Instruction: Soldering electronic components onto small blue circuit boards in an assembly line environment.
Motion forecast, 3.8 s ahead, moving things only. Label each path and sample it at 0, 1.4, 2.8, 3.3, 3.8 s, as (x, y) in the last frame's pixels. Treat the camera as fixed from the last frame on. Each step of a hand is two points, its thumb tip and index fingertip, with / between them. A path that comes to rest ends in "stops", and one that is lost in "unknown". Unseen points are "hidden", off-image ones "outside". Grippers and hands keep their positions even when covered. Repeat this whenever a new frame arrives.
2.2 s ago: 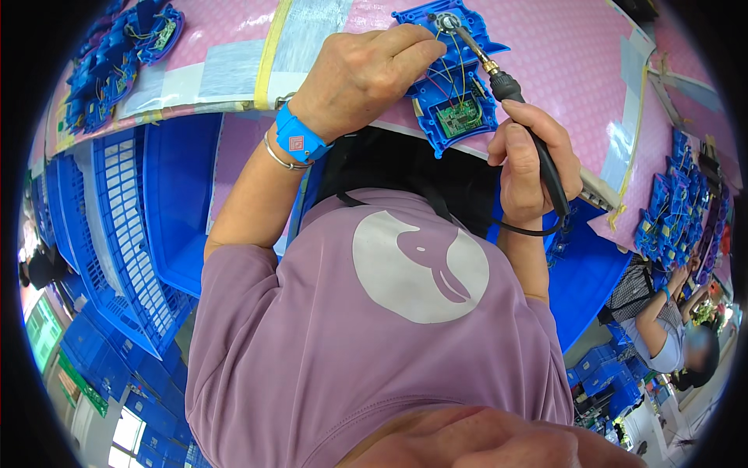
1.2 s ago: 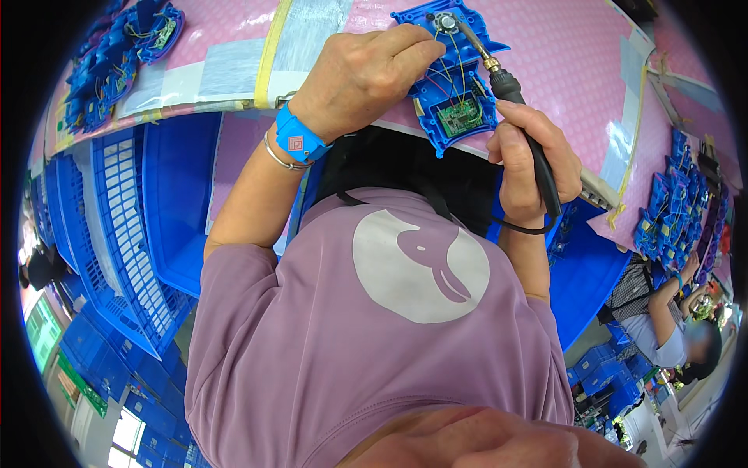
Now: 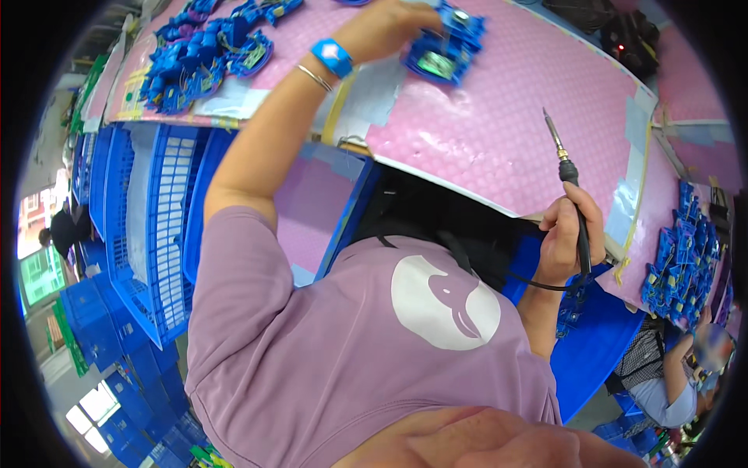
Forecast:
black soldering iron: (570, 181) (592, 192) (643, 214) (626, 181) (622, 165)
thin solder wire: hidden (514, 269) (583, 264) (567, 242) (555, 217)
blue toy casing with circuit board: (445, 47) outside stops
heap of blue toy casings: (680, 267) (680, 267) (655, 238) (648, 231) (645, 226)
left hand: (420, 37)/(436, 35) (588, 210)/(575, 201) (645, 248)/(642, 218) (634, 217)/(630, 188) (629, 201)/(626, 179)
right hand: (566, 202)/(566, 180) (661, 231)/(682, 214) (684, 286)/(690, 278) (684, 281)/(680, 271) (678, 286)/(672, 279)

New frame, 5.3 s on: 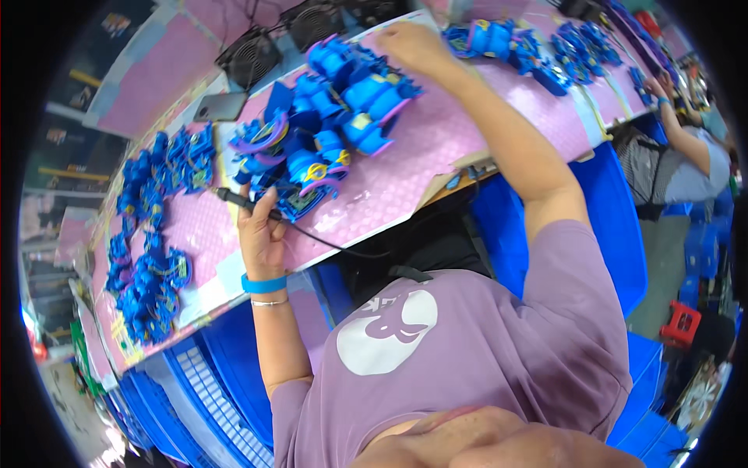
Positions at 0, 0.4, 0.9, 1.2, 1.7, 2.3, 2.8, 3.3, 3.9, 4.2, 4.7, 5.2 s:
black soldering iron: (243, 202) (226, 217) (226, 214) (222, 215) (218, 219) (216, 218) (218, 217) (216, 222) (216, 228) (215, 226) (225, 223) (258, 209)
blue toy casing with circuit board: (467, 41) (473, 45) (451, 86) (459, 80) (459, 80) (459, 80) (459, 80) (459, 80) (459, 80) (459, 80) hidden hidden
blue toy casing with yellow emblem: (497, 41) (497, 41) (497, 41) (497, 41) (461, 72) (425, 79) stops
blue toy casing with circuit board: hidden hidden (540, 86) (530, 89) (480, 85) (475, 78) stops
blue toy casing with circuit board: (543, 68) (543, 68) (543, 68) (543, 68) (543, 68) (581, 90) (542, 80) (455, 39) (490, 61) (490, 61) (490, 61) hidden
small bunch of blue toy casings: (579, 53) (579, 53) (579, 53) (579, 53) (579, 53) (579, 53) (579, 53) (579, 53) (534, 45) (528, 53) (516, 59) (522, 59)
left hand: (272, 191)/(249, 176) (257, 205)/(236, 186) (254, 202)/(232, 183) (248, 201)/(229, 183) (241, 205)/(221, 190) (240, 204)/(220, 188) (244, 202)/(223, 187) (241, 205)/(220, 192) (236, 214)/(215, 201) (234, 213)/(214, 200) (248, 207)/(224, 197) (289, 192)/(274, 179)
right hand: (373, 46)/(377, 44) (466, 51)/(467, 28) (444, 80)/(431, 62) (527, 63)/(535, 53) (450, 61)/(446, 40) (579, 106)/(574, 83) (547, 93)/(543, 85) (467, 46)/(469, 34) (538, 30)/(544, 27) (531, 48)/(536, 36) (520, 54)/(519, 47) (528, 31)/(531, 13)

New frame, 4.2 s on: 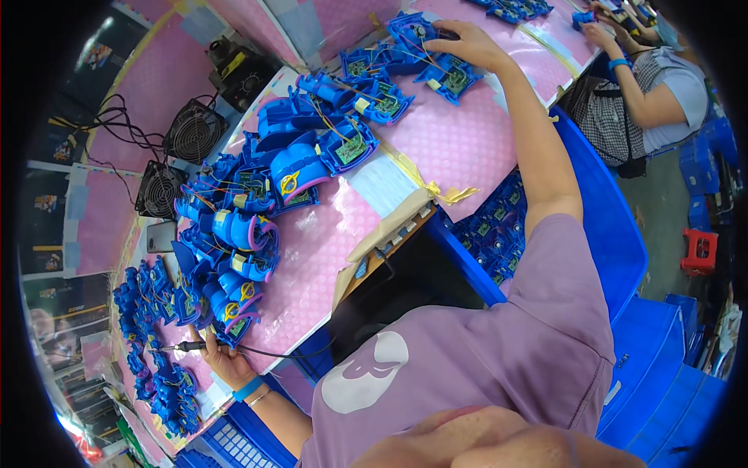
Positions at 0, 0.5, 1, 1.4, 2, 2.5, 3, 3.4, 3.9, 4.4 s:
black soldering iron: (196, 345) (202, 343) (218, 331) (223, 366) (237, 305) (249, 305) (220, 301) (235, 308) (280, 320) (276, 330)
thin solder wire: hidden hidden hidden (288, 403) hidden hidden hidden hidden hidden (247, 366)
heap of blue toy casings: (228, 248) (233, 242) (245, 226) (237, 232) stops
small bunch of blue toy casings: (418, 56) (407, 72) (405, 75) (369, 120) stops
blue toy casing with circuit board: hidden hidden (193, 274) (193, 274) (205, 280) (186, 281) (243, 362) (257, 337) (261, 335) (253, 339)
blue toy casing with circuit board: hidden hidden (227, 312) (207, 339) stops
left hand: (206, 332)/(189, 323) (213, 327)/(195, 319) (232, 316)/(221, 301) (252, 361)/(225, 338) (212, 304)/(197, 294) (194, 315)/(186, 307) (256, 379)/(245, 377) (272, 358)/(257, 353) (264, 358)/(246, 345) (245, 370)/(230, 363)
right hand: (425, 45)/(431, 25) (410, 62)/(412, 50) (395, 36)/(392, 10) (270, 345)/(250, 355) (250, 326)/(234, 320) (265, 338)/(242, 327) (245, 313)/(215, 319) (251, 317)/(233, 324) (293, 331)/(274, 334) (284, 336)/(270, 342)

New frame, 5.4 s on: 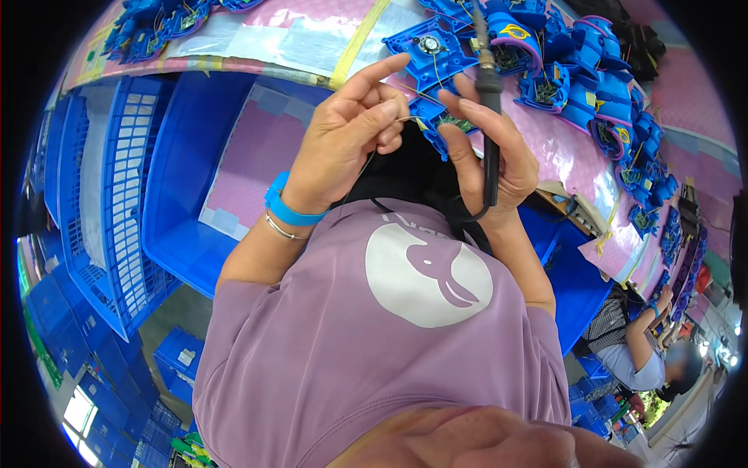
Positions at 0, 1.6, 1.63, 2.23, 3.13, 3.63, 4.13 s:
black soldering iron: (490, 103) (483, 107) (483, 107) (481, 105) (468, 97) stops
thin solder wire: (403, 119) (399, 63) (399, 63) (405, 59) (393, 59) (395, 56) (384, 109)
left hand: (394, 104)/(410, 66) (393, 71)/(384, 69) (393, 71)/(384, 69) (396, 68)/(390, 65) (382, 67)/(376, 64) (385, 65)/(382, 59) (380, 106)/(390, 89)
right hand: (446, 127)/(463, 103) (484, 129)/(483, 105) (484, 129)/(482, 105) (479, 128)/(476, 104) (466, 119)/(466, 93) stops

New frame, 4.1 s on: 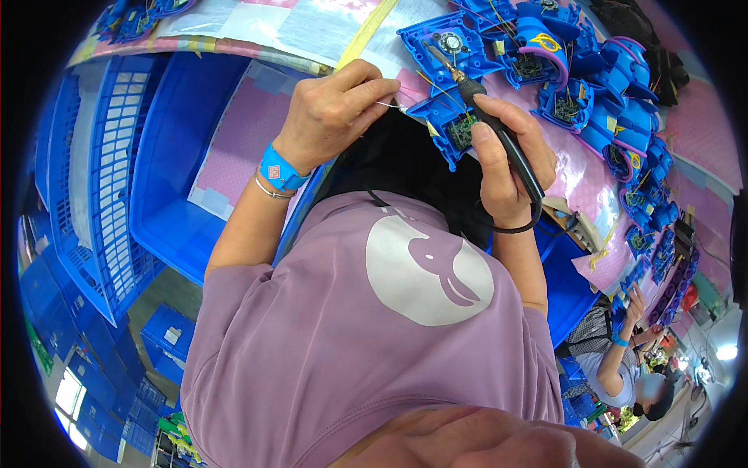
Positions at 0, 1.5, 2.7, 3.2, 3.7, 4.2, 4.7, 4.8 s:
black soldering iron: (482, 105) (487, 105) (503, 116) (498, 112) (504, 117) (529, 126) (560, 158) (564, 161)
thin solder wire: (390, 105) (413, 86) (426, 104) (429, 100) (427, 100) (407, 111) hidden hidden
blue toy casing with circuit board: (453, 85) (453, 85) (453, 85) (453, 85) (453, 85) (453, 85) (441, 57) (400, 29)
left hand: (386, 101)/(400, 84) (408, 72)/(419, 58) (420, 81)/(434, 71) (425, 82)/(438, 69) (422, 81)/(436, 68) (417, 88)/(430, 78) (392, 73)/(423, 61) (353, 31)/(381, 22)
right hand: (476, 128)/(481, 99) (488, 126)/(492, 98) (506, 140)/(512, 111) (499, 134)/(506, 105) (503, 140)/(510, 109) (523, 152)/(533, 121) (558, 180)/(567, 151) (561, 186)/(571, 158)

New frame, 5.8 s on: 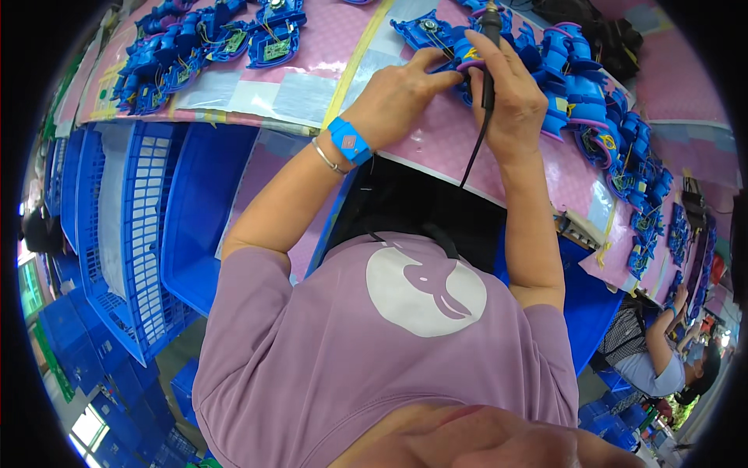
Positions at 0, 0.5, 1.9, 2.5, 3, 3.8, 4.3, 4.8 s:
black soldering iron: (490, 41) (552, 61) (449, 109) (466, 126) (444, 130) (466, 132) (432, 126) (430, 126)
thin solder wire: hidden hidden (404, 153) (368, 101) (373, 103) (373, 101) (362, 103) (368, 98)
blue toy casing with circuit board: (442, 53) (415, 97) (401, 112) stops
blue toy casing with yellow emblem: (477, 49) (502, 55) (470, 57) stops
left hand: (425, 91)/(457, 78) (395, 124)/(421, 109) (398, 157)/(398, 105) (359, 110)/(354, 106) (365, 114)/(360, 107) (366, 111)/(360, 106) (355, 114)/(351, 110) (358, 109)/(354, 105)
right hand: (480, 65)/(468, 33) (536, 68)/(535, 46) (412, 156)/(427, 117) (465, 151)/(464, 122) (449, 148)/(443, 124) (466, 153)/(464, 129) (435, 143)/(429, 120) (434, 146)/(427, 122)

